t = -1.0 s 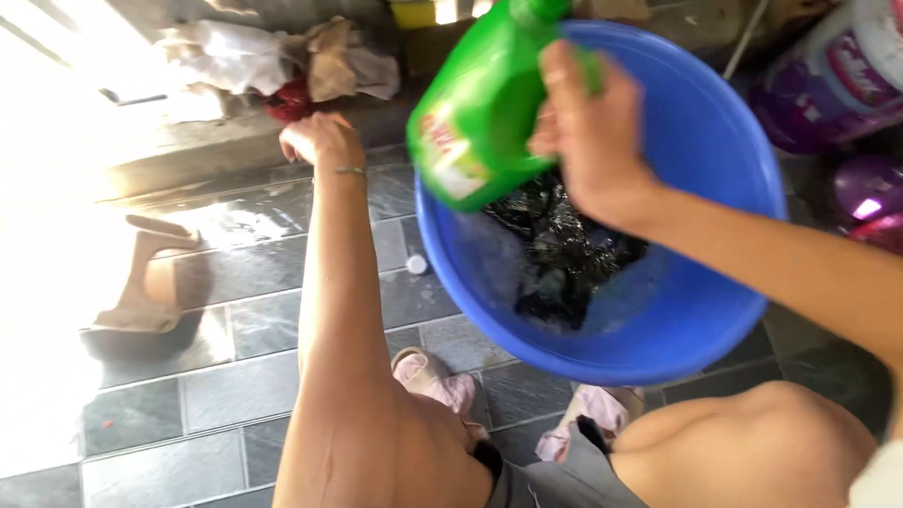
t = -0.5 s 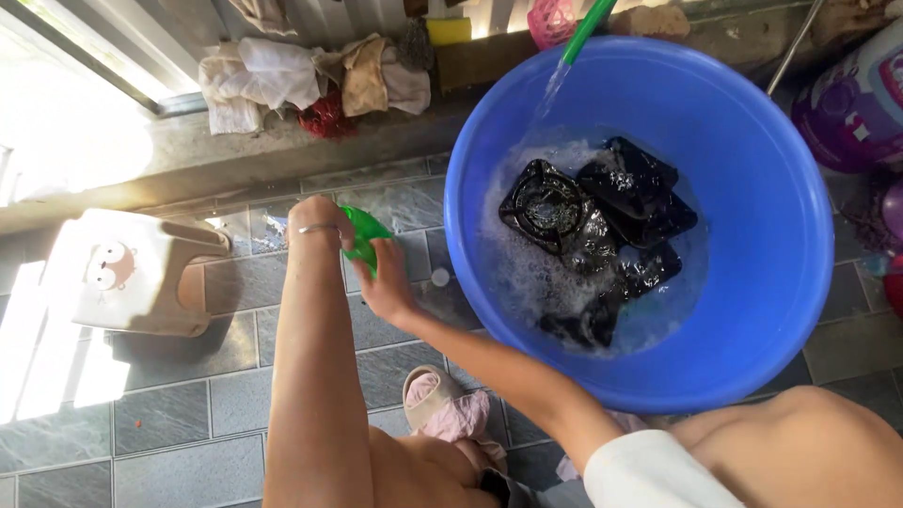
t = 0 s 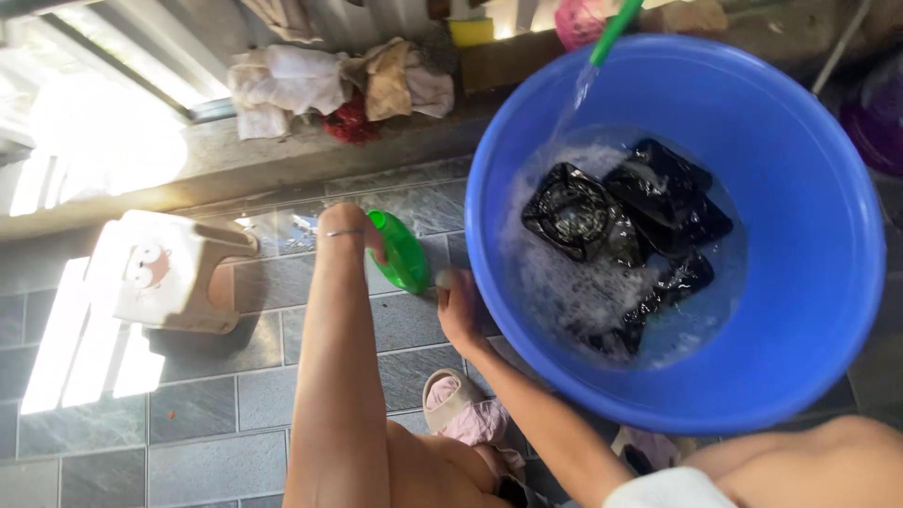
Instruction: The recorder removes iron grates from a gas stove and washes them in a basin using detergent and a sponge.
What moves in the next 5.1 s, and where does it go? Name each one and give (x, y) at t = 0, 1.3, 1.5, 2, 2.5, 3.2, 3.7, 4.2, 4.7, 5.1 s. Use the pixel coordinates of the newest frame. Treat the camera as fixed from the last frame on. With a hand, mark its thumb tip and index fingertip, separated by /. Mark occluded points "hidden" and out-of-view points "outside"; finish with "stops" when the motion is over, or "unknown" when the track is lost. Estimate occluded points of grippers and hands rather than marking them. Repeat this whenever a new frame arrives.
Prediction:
white bottle cap: (444, 279) (394, 228) (385, 218) (413, 230) stops
left hand: (371, 230)/(364, 235) (330, 161)/(322, 147) (366, 136)/(351, 107) (580, 137)/(575, 138) (576, 151)/(572, 154) (553, 151)/(552, 156) (551, 157)/(552, 160) (552, 156)/(552, 160) (557, 162)/(557, 167) (567, 163)/(572, 160)
right hand: (439, 284)/(443, 273) (382, 228)/(372, 195) (383, 235)/(398, 210) (750, 60)/(769, 40) outside outside outside outside outside outside

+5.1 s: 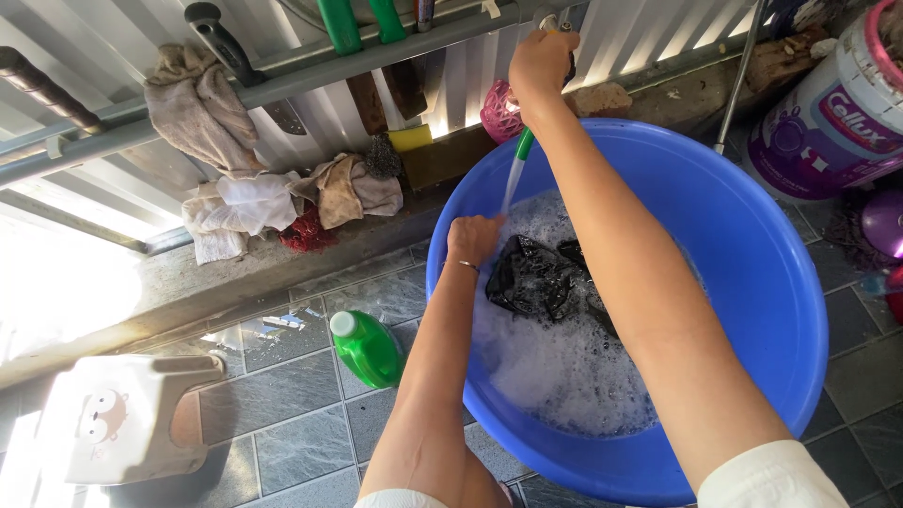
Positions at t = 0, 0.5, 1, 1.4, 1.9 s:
yellow tap lever: hidden hidden hidden (557, 31) (540, 40)
left hand: (492, 232)/(497, 228) (489, 236)/(508, 214) (490, 230)/(512, 207) (490, 245)/(488, 246) (487, 237)/(485, 244)
right hand: (536, 30)/(547, 41) (536, 29)/(553, 39) (532, 27)/(554, 37) (548, 14)/(567, 34) (635, 235)/(632, 228)

